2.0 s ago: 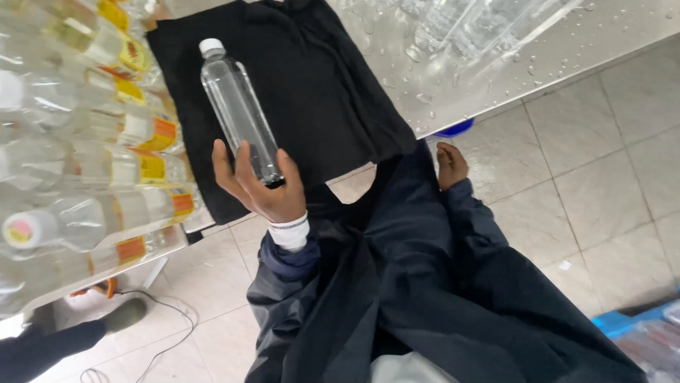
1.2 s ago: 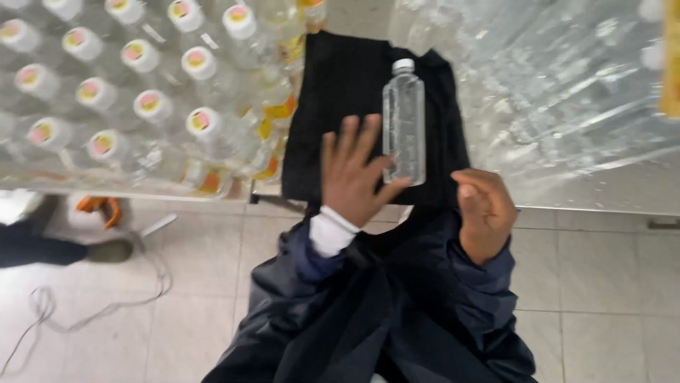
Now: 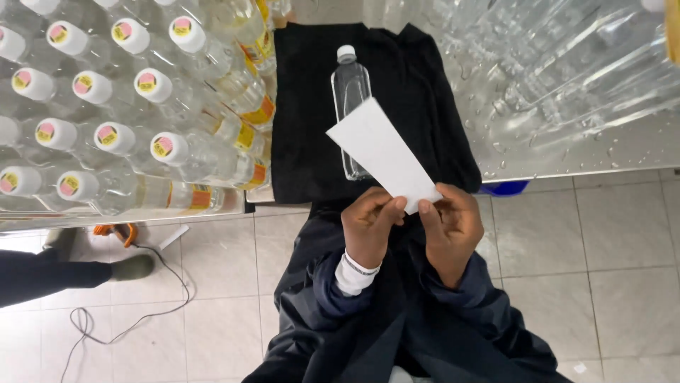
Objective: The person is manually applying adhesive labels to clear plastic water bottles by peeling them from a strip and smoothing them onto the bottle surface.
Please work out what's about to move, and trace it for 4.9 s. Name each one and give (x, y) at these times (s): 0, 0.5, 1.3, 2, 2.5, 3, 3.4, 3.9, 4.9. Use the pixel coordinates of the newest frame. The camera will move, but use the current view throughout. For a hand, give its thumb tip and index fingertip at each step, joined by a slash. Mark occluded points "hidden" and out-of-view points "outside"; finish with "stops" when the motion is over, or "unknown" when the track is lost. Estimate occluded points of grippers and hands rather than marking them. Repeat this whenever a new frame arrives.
yellow adhesive label: (385, 154) (360, 170) (358, 186) (414, 145) (387, 179) (377, 170) (380, 165) stops
white label backing strip: (385, 154) (360, 170) (358, 186) (383, 201) (401, 211) (377, 170) (380, 165) stops
left hand: (405, 199)/(403, 203) (404, 217)/(402, 211) (406, 216)/(397, 218) (422, 250)/(410, 209) (399, 222)/(394, 216) (398, 227)/(383, 214) (411, 229)/(395, 213) (401, 220)/(399, 217) (406, 220)/(402, 218)
right hand: (429, 201)/(445, 186) (403, 217)/(414, 192) (415, 216)/(407, 209) (427, 217)/(419, 206) (411, 230)/(420, 200) (405, 232)/(404, 212) (399, 228)/(405, 207) (399, 226)/(406, 201) (426, 209)/(422, 209)

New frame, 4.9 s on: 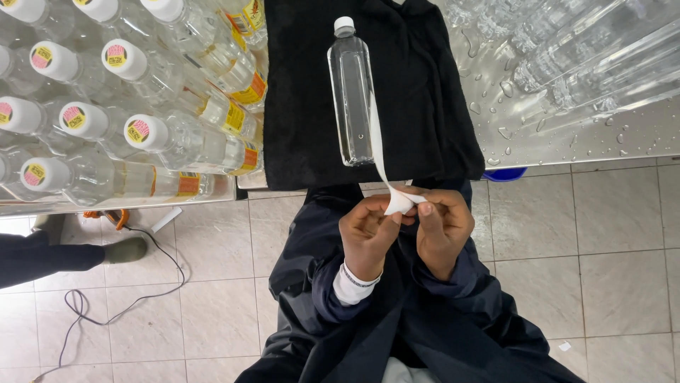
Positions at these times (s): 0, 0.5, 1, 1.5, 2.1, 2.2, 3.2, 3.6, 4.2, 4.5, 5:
yellow adhesive label: (379, 154) (366, 139) (343, 153) (355, 148) (353, 150) (353, 150) (392, 193) (381, 167) (385, 190) (386, 194) (381, 198)
white label backing strip: (379, 154) (396, 198) (391, 204) (390, 203) (384, 206) (384, 206) (506, 162) (384, 172) (387, 192) (389, 205) (409, 215)
left hand: (404, 211)/(401, 209) (395, 211)/(395, 208) (396, 214)/(389, 214) (393, 212)/(391, 213) (388, 216)/(386, 213) (387, 215)/(387, 214) (351, 222)/(348, 218) (396, 231)/(391, 238) (393, 251)/(388, 226) (391, 230)/(390, 225) (409, 223)/(412, 225)
right hand: (425, 200)/(421, 200) (406, 206)/(400, 205) (398, 218)/(390, 213) (401, 211)/(393, 211) (391, 220)/(392, 208) (393, 219)/(392, 208) (563, 170)/(561, 164) (412, 207)/(408, 205) (406, 207)/(395, 209) (413, 208)/(394, 214) (410, 238)/(414, 209)

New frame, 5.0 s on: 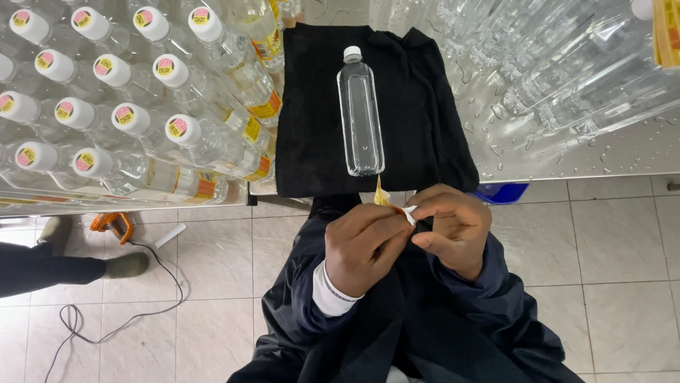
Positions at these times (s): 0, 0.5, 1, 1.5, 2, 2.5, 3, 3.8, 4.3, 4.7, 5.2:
yellow adhesive label: (384, 198) (386, 201) (396, 200) (347, 218) (418, 219) (405, 284) (373, 303) (399, 220) (377, 141) (365, 144) (368, 147)
white label backing strip: (409, 214) (414, 220) (448, 198) (521, 196) hidden hidden hidden hidden hidden hidden hidden
left hand: (409, 220)/(411, 222) (410, 227)/(413, 224) (389, 230)/(386, 228) (318, 258)/(309, 255) (402, 268)/(384, 244) (393, 327)/(390, 317) (353, 328)/(336, 357) (402, 229)/(391, 222) (330, 150)/(319, 153) (322, 150)/(319, 158) (325, 151)/(321, 159)
right hand: (410, 236)/(414, 210) (410, 222)/(416, 213) (487, 181)/(479, 186) (537, 197)/(537, 196) (482, 180)/(476, 162) (440, 244)/(439, 250) (395, 267)/(380, 253) (439, 230)/(514, 129) (421, 129)/(420, 134) (404, 128)/(405, 141) (410, 132)/(414, 149)

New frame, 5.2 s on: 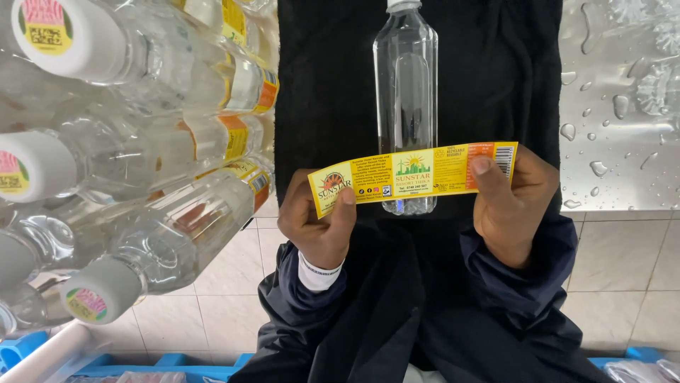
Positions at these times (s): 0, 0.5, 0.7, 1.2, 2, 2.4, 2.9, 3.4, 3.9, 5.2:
clear plastic water bottle: (406, 106) (406, 106) (406, 106) (406, 106) (406, 106) (406, 106) (411, 109) (549, 295) outside outside
yellow adhesive label: (412, 173) (413, 173) (413, 173) (413, 173) (401, 186) (386, 212) (407, 150) (431, 294) outside hidden
left hand: (349, 185)/(341, 187) (351, 186)/(340, 186) (352, 186)/(341, 186) (355, 184)/(342, 189) (361, 174)/(356, 186) (366, 181)/(363, 193) (371, 171)/(361, 170) (494, 344)/(442, 296) (429, 357)/(454, 297) outside
right hand: (480, 155)/(476, 170) (478, 158)/(475, 171) (478, 158)/(476, 171) (475, 159)/(472, 167) (453, 227)/(449, 193) (421, 193)/(429, 188) (385, 38)/outside (597, 228)/(611, 198) outside/(519, 380) (398, 367)/(412, 313)

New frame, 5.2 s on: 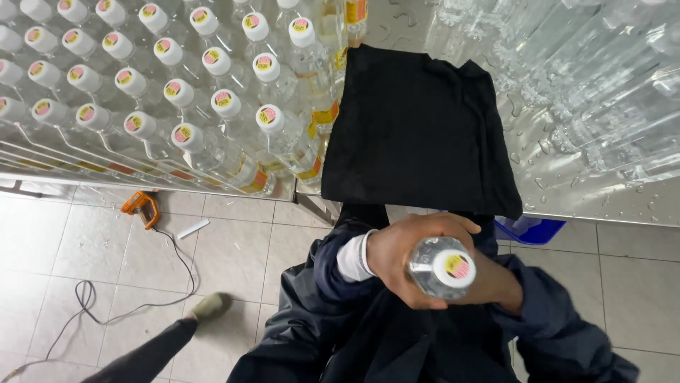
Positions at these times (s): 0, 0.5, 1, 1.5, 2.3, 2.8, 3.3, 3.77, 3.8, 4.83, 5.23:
clear plastic water bottle: (438, 268) outside outside outside outside outside outside outside outside outside hidden
yellow adhesive label: hidden (414, 7) outside outside outside outside outside outside outside outside hidden
clear plastic water bottle: hidden hidden outside outside outside (456, 148) (371, 153) (441, 154) (444, 154) (436, 150) (436, 150)
yellow adhesive label: hidden hidden hidden hidden hidden hidden hidden hidden hidden (482, 167) (399, 154)
white label backing strip: hidden hidden hidden hidden hidden hidden hidden hidden hidden (482, 167) (399, 154)
left hand: (446, 306)/(467, 255) (381, 160)/(379, 156) (380, 165)/(377, 158) (376, 163)/(370, 163) outside (466, 143)/(433, 120) (368, 170)/(345, 148) (455, 204)/(450, 175) (455, 205)/(448, 177) (476, 249)/(480, 219) (415, 213)/(415, 210)
right hand: (404, 265)/(415, 228) (403, 8)/outside (371, 7)/outside (393, 82)/(403, 49) (447, 167)/(457, 163) (459, 164)/(483, 145) (404, 188)/(392, 173) (673, 184)/outside outside (538, 218)/(579, 222) (425, 222)/(452, 191)

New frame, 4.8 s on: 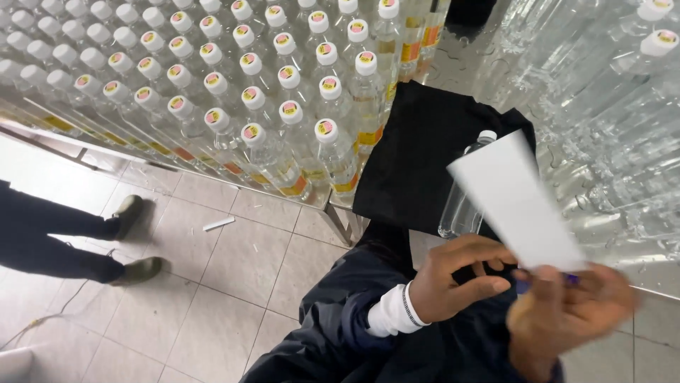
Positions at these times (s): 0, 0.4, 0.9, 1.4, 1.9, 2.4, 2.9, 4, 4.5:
yellow adhesive label: (517, 207) (438, 182) (415, 198) (414, 204) (491, 225) (482, 211) (462, 233) (493, 293) (465, 311)
white label backing strip: (517, 207) (438, 182) (415, 198) (440, 229) (500, 230) (488, 259) (498, 267) (576, 286) hidden
left hand: (502, 279)/(510, 252) (445, 239)/(446, 236) (448, 248)/(444, 244) (452, 246)/(446, 243) (450, 254)/(448, 244) (478, 284)/(475, 241) (486, 274)/(482, 260) (436, 295)/(439, 275) (439, 307)/(446, 298)
right hand: (569, 265)/(612, 275) (454, 249)/(485, 224) (455, 247)/(477, 225) (467, 248)/(466, 235) (512, 254)/(516, 258) (481, 257)/(490, 267) (484, 254)/(479, 246) (610, 291)/(587, 294) (568, 266)/(558, 263)

